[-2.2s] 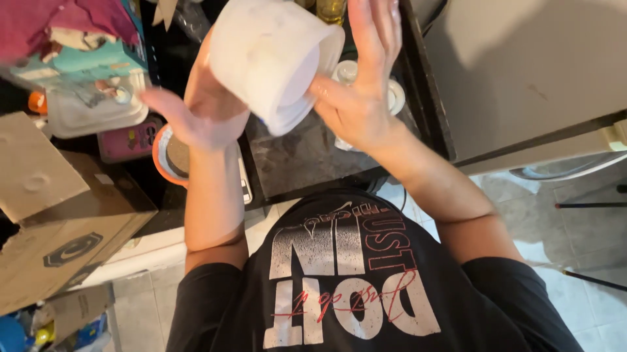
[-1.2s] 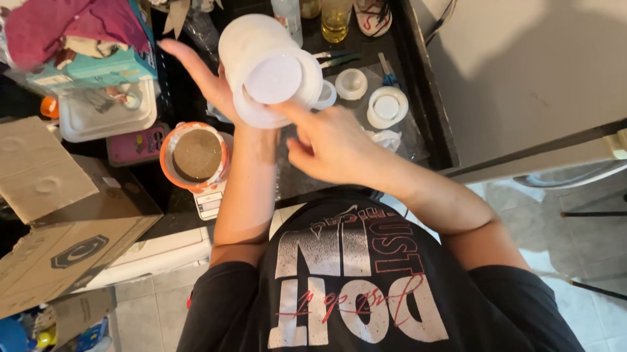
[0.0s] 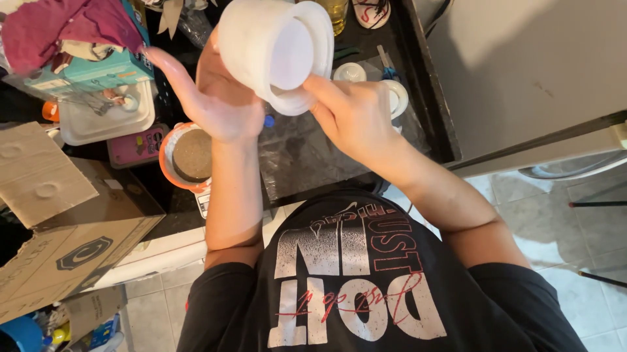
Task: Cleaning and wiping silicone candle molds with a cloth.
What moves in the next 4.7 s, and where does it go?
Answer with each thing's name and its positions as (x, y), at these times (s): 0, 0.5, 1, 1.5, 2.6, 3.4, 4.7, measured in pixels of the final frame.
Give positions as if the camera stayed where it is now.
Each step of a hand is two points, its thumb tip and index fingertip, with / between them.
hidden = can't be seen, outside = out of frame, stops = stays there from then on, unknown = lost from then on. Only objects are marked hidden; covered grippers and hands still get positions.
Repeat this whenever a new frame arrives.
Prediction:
large translucent white silicone mold: (274, 55) (264, 76) (279, 76) (269, 79) (256, 78) (275, 57) (265, 67)
left hand: (152, 74)/(232, 21) (169, 104)/(226, 49) (186, 98)/(249, 68) (167, 75)/(240, 55) (171, 107)/(205, 59) (258, 80)/(251, 37) (170, 83)/(238, 42)
right hand: (308, 96)/(299, 75) (287, 130)/(283, 118) (302, 122)/(305, 110) (312, 128)/(292, 98) (287, 121)/(293, 119) (295, 132)/(303, 99) (294, 136)/(270, 105)

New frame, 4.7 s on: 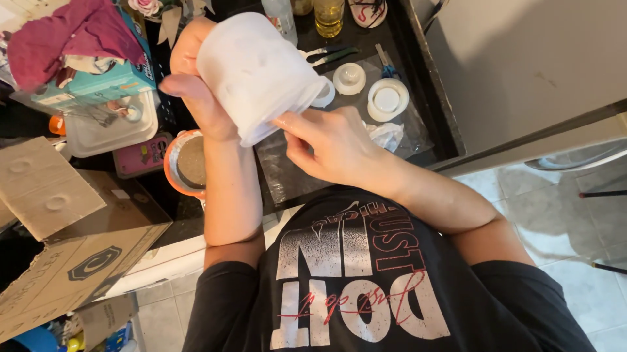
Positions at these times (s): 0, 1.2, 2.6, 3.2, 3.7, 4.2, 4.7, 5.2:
large translucent white silicone mold: (260, 76) (270, 55) (276, 67) (260, 75) (261, 77) (265, 77) (279, 69) (253, 63)
left hand: (166, 98)/(232, 53) (193, 102)/(229, 13) (189, 105)/(241, 64) (170, 111)/(225, 44) (185, 160)/(234, 44) (166, 138)/(223, 38) (167, 119)/(239, 32) (153, 129)/(212, 37)
right hand: (292, 142)/(266, 113) (292, 140)/(277, 86) (292, 122)/(274, 108) (291, 136)/(273, 106) (309, 118)/(309, 105) (287, 171)/(267, 119) (319, 99)/(320, 81) (319, 120)/(287, 87)

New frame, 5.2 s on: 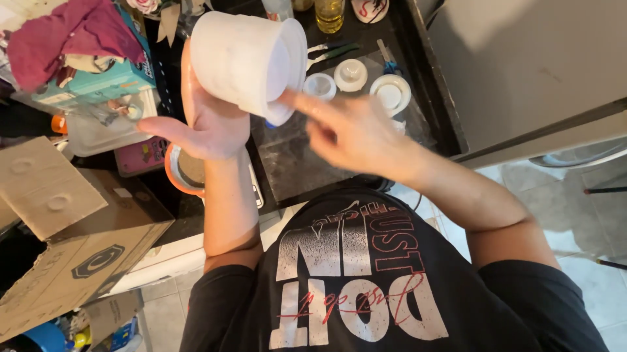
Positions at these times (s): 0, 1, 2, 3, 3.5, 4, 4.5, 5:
large translucent white silicone mold: (248, 65) (255, 69) (249, 75) (301, 114) (300, 113) (307, 85) (335, 127) (354, 162)
left hand: (149, 135)/(205, 40) (165, 142)/(213, 51) (141, 130)/(214, 46) (183, 103)/(298, 75) (189, 110)/(292, 74) (281, 144)/(287, 66) (276, 123)/(323, 111) (335, 134)/(359, 146)
right hand: (316, 121)/(283, 88) (306, 117)/(294, 94) (299, 148)/(270, 108) (289, 160)/(312, 109) (304, 160)/(300, 96) (369, 67)/(302, 91) (368, 137)/(364, 123) (361, 175)/(368, 164)

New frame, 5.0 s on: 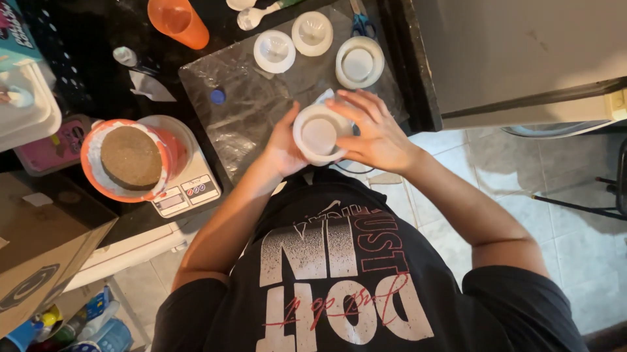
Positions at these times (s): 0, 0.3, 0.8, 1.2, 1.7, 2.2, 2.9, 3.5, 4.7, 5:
large translucent white silicone mold: (321, 134) (341, 134) (337, 138) (331, 118) (331, 109) (334, 103) (338, 110) (346, 107) (354, 111) (353, 114)
left hand: (297, 96)/(326, 109) (315, 136)/(322, 98) (328, 170)/(317, 134) (333, 127)/(314, 121) (323, 105)/(315, 102) (317, 101)/(317, 94) (342, 99)/(325, 106) (343, 104)/(331, 100) (360, 138)/(340, 135) (360, 151)/(338, 142)
right hand: (330, 155)/(338, 140) (356, 153)/(355, 140) (354, 161)/(351, 134) (338, 127)/(348, 121) (339, 107)/(352, 116) (341, 106)/(354, 108) (353, 106)/(355, 101) (354, 107)/(364, 104) (362, 106)/(364, 104) (362, 108)/(365, 107)

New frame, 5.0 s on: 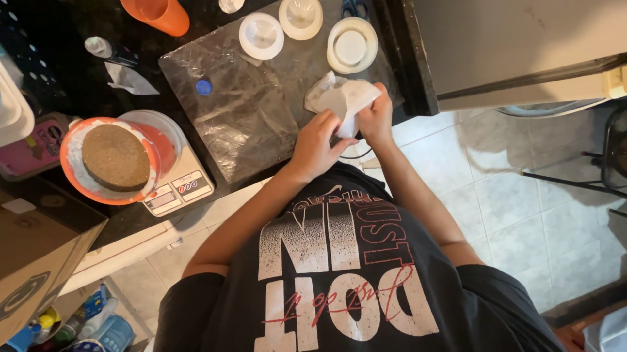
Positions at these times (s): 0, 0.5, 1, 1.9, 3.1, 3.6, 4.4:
large translucent white silicone mold: (351, 104) (350, 103) (339, 95) (360, 97) (306, 70) (290, 74) (303, 92)
left hand: (359, 143)/(337, 134) (352, 129)/(336, 127) (333, 102)/(328, 101) (346, 117)/(352, 74) (261, 59)/(288, 47) (234, 112)/(264, 69) (143, 147)/(255, 75)
right hand: (360, 96)/(363, 95) (363, 103)/(364, 99) (344, 100)/(359, 96) (366, 90)/(364, 82) (319, 84)/(342, 111) (320, 138)/(316, 84) (321, 190)/(288, 131)

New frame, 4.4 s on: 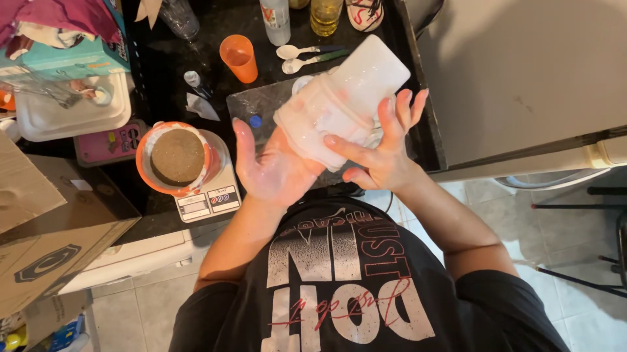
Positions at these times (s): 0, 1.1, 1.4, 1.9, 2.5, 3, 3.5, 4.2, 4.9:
large translucent white silicone mold: (341, 104) (350, 99) (344, 99) (334, 99) (341, 94) (341, 102) (326, 104) (323, 125) (321, 106)
left hand: (231, 120)/(308, 93) (242, 148)/(322, 103) (222, 126)/(318, 92) (207, 124)/(303, 87) (224, 131)/(314, 89) (215, 109)/(313, 89) (329, 162)/(329, 126) (275, 140)/(309, 112) (235, 137)/(310, 100)
right hand: (344, 179)/(325, 132) (330, 175)/(313, 129) (353, 175)/(343, 126) (342, 178)/(324, 132) (336, 185)/(322, 141) (395, 136)/(418, 75) (388, 114)/(380, 95) (376, 165)/(355, 106) (320, 189)/(304, 165)

